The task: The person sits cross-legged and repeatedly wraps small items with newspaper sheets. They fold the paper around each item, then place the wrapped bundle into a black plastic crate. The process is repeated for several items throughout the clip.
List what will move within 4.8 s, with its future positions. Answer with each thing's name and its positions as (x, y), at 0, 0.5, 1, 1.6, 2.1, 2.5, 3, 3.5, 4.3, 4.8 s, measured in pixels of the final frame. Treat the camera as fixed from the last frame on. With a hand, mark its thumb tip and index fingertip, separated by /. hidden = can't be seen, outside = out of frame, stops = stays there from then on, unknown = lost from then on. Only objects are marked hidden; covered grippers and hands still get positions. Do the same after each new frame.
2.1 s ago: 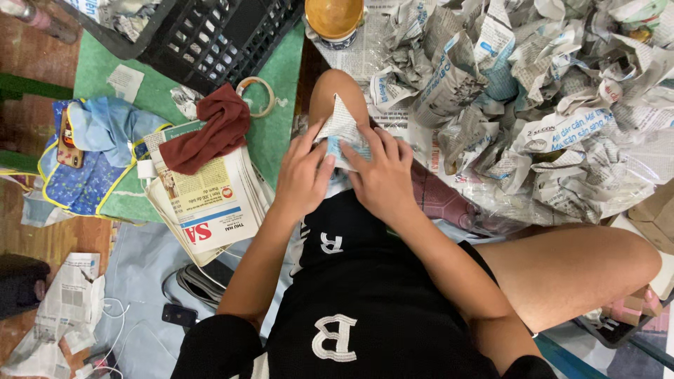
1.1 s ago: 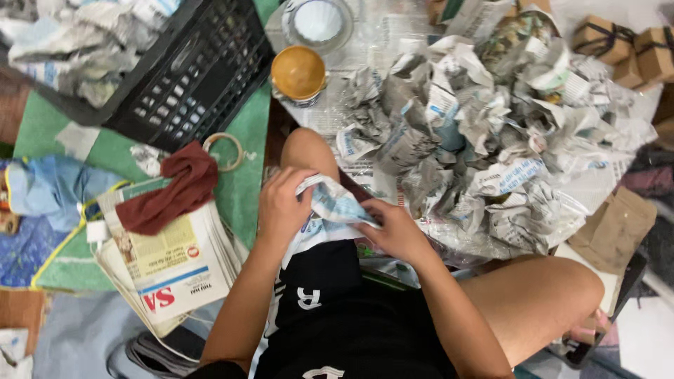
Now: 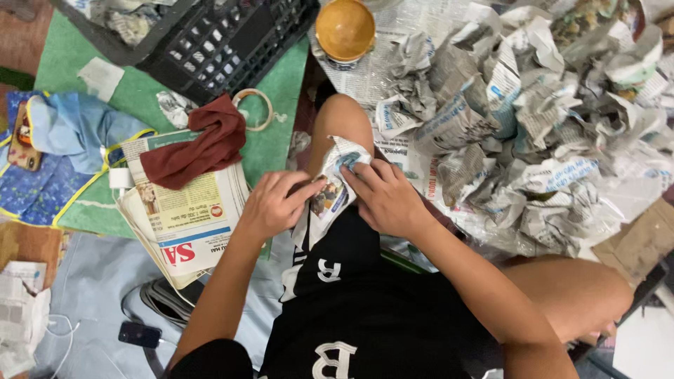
small newspaper-wrapped bundle: (337, 184) (340, 167) (337, 162) (411, 151) (558, 45) (546, 49) (518, 48) stops
newspaper sheet with red masthead and blue stripe: hidden hidden hidden hidden hidden hidden hidden (157, 10) (128, 20) (290, 123)
left hand: (302, 192)/(325, 177) (332, 181)/(319, 175) (333, 173)/(325, 143) (385, 160)/(370, 122) (485, 240)/(512, 214) (480, 230)/(510, 209) (304, 89)/(306, 73) (140, 43)/(145, 30) (101, 1)/outside (278, 105)/(282, 95)
right hand: (358, 207)/(341, 167) (348, 210)/(349, 179) (356, 201)/(340, 182) (452, 183)/(453, 172) (566, 59)/(581, 50) (574, 55)/(585, 33) (398, 143)/(376, 120) (272, 210)/(253, 191) (287, 201)/(272, 188) (347, 201)/(342, 178)

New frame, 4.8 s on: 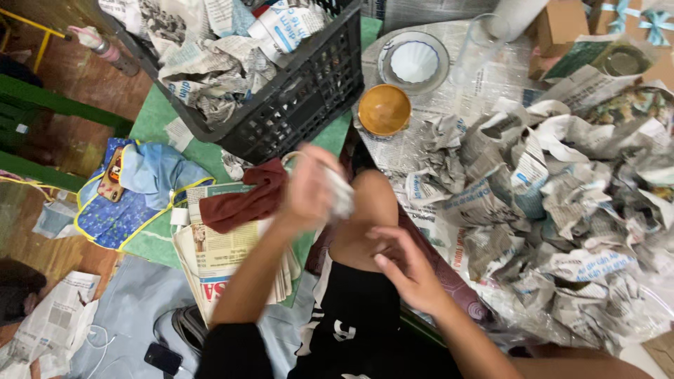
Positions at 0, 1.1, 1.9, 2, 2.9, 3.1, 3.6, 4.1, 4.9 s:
newspaper sheet with red masthead and blue stripe: (336, 193) (498, 279) (433, 252) (426, 255) (442, 290) (430, 274) (458, 283) (452, 279) (428, 301)
left hand: (328, 177)/(331, 168) (478, 311)/(494, 270) (411, 198)/(423, 202) (413, 199)/(421, 206) (450, 254)/(448, 255) (428, 221)/(437, 231) (439, 242)/(445, 239) (429, 235)/(431, 228) (400, 270)/(388, 266)
right hand: (380, 261)/(377, 238) (474, 294)/(481, 282) (467, 309)/(459, 290) (484, 283)/(471, 278) (475, 288)/(478, 266) (487, 289)/(487, 270) (495, 295)/(503, 287) (502, 295)/(496, 285) (499, 281)/(487, 276)

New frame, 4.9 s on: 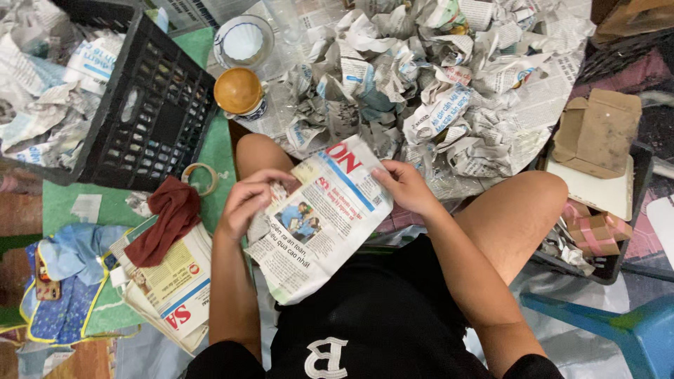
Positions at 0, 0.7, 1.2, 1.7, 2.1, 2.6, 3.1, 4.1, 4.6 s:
newspaper sheet with red masthead and blue stripe: (319, 218) (275, 224) (269, 195) (277, 189) (270, 173) (283, 198) (289, 221) (284, 218) (275, 217)
tall clear drinking glass: (286, 23) (286, 23) (286, 23) (286, 23) outside outside (253, 164) (262, 175) (260, 180)
left hand: (264, 200)/(262, 205) (233, 173)/(235, 174) (297, 199)/(285, 165) (298, 184)/(278, 143) (292, 176)/(277, 138) (299, 193)/(292, 176) (293, 227)/(291, 216) (249, 201)/(238, 177) (246, 204)/(233, 177)
right hand: (373, 173)/(368, 176) (299, 151)/(299, 144) (284, 144)/(282, 137) (276, 17)/outside (278, 13)/outside (249, 32)/outside (272, 161)/(273, 126) (287, 182)/(288, 117) (294, 162)/(284, 143)

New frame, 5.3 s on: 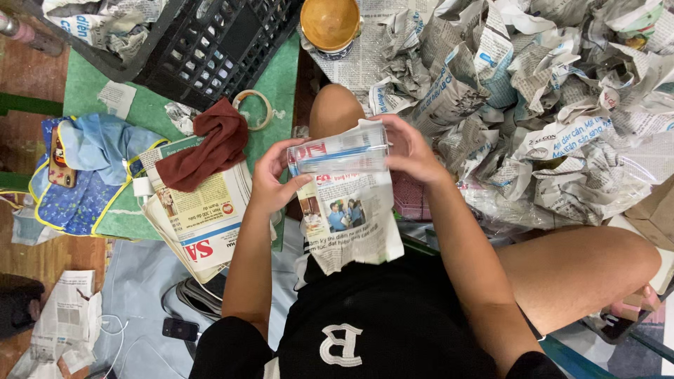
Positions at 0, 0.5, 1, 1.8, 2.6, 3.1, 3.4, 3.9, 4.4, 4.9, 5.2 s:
newspaper sheet with red masthead and blue stripe: (348, 202) (348, 184) (343, 174) (365, 170) (349, 158) (351, 158) (350, 156) (356, 152) (356, 146) (356, 161) (361, 170)
tall clear drinking glass: (338, 156) (340, 141) (338, 134) (341, 117) (346, 112) (338, 126) (340, 127) (349, 135) (350, 132) (356, 152) (358, 167)
left hand: (311, 177)/(302, 142) (314, 158)/(304, 130) (316, 164)/(296, 125) (338, 148)/(323, 101) (341, 135)/(344, 84) (350, 165)/(349, 124) (335, 148)/(337, 119) (341, 161)/(345, 117) (335, 142)/(355, 108) (343, 175)/(347, 137) (344, 187)/(355, 158)
right hand: (383, 154)/(372, 122) (377, 160)/(384, 126) (372, 152)/(381, 97) (382, 160)/(381, 132) (361, 131)/(354, 85) (374, 143)/(364, 128) (373, 141)/(363, 137) (379, 163)/(371, 151) (370, 153)/(363, 105) (373, 185)/(363, 153) (375, 189)/(367, 151)

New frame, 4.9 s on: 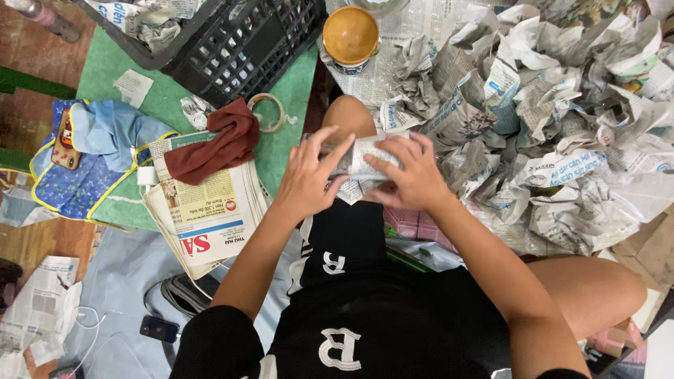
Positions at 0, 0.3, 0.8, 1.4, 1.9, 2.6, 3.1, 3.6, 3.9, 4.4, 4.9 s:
newspaper sheet with red masthead and blue stripe: (360, 165) (364, 175) (340, 184) (373, 163) outside outside outside outside stops
tall clear drinking glass: (361, 157) (361, 171) (343, 184) (374, 163) outside outside outside outside stops
newspaper sheet with colorful pictures: hidden hidden hidden hidden hidden hidden hidden hidden (146, 2) (160, 6) (316, 117)
left hand: (346, 178)/(353, 142) (346, 191)/(359, 163) (335, 214)/(328, 198) (386, 173)/(373, 136) outside outside outside (332, 33)/(342, 24) outside (166, 14)/(156, 15) (279, 126)/(274, 123)
right hand: (374, 191)/(368, 159) (376, 195)/(371, 157) (368, 215)/(362, 165) (391, 185)/(415, 139) (439, 179)/(489, 147) (441, 169)/(475, 137) (430, 166)/(461, 132) (363, 183)/(375, 144) (312, 187)/(317, 146) (272, 202)/(271, 163) (349, 191)/(349, 169)

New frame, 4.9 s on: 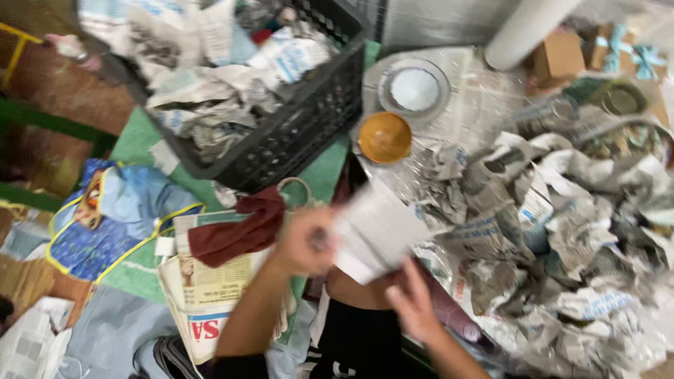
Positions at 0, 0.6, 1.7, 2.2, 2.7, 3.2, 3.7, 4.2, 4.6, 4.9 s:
newspaper sheet with colorful pictures: (374, 232) (462, 253) (451, 329) (440, 340) (421, 298) (385, 311) (360, 273) (374, 273) (375, 263) (370, 260)
left hand: (337, 238)/(332, 233) (457, 259)/(440, 240) (435, 303)/(440, 290) (403, 286)/(404, 281) (405, 257)/(402, 254) (357, 287)/(357, 271) (387, 265)/(380, 249) (403, 270)/(409, 241) (404, 260)/(406, 240) (398, 259)/(400, 244)
right hand: (389, 290)/(389, 266) (458, 263)/(465, 256) (469, 312)/(488, 312) (491, 335)/(494, 307) (441, 336)/(456, 311) (464, 290)/(455, 290) (421, 292)/(418, 285) (431, 250)/(439, 231) (415, 140)/(404, 123) (419, 118)/(409, 115)

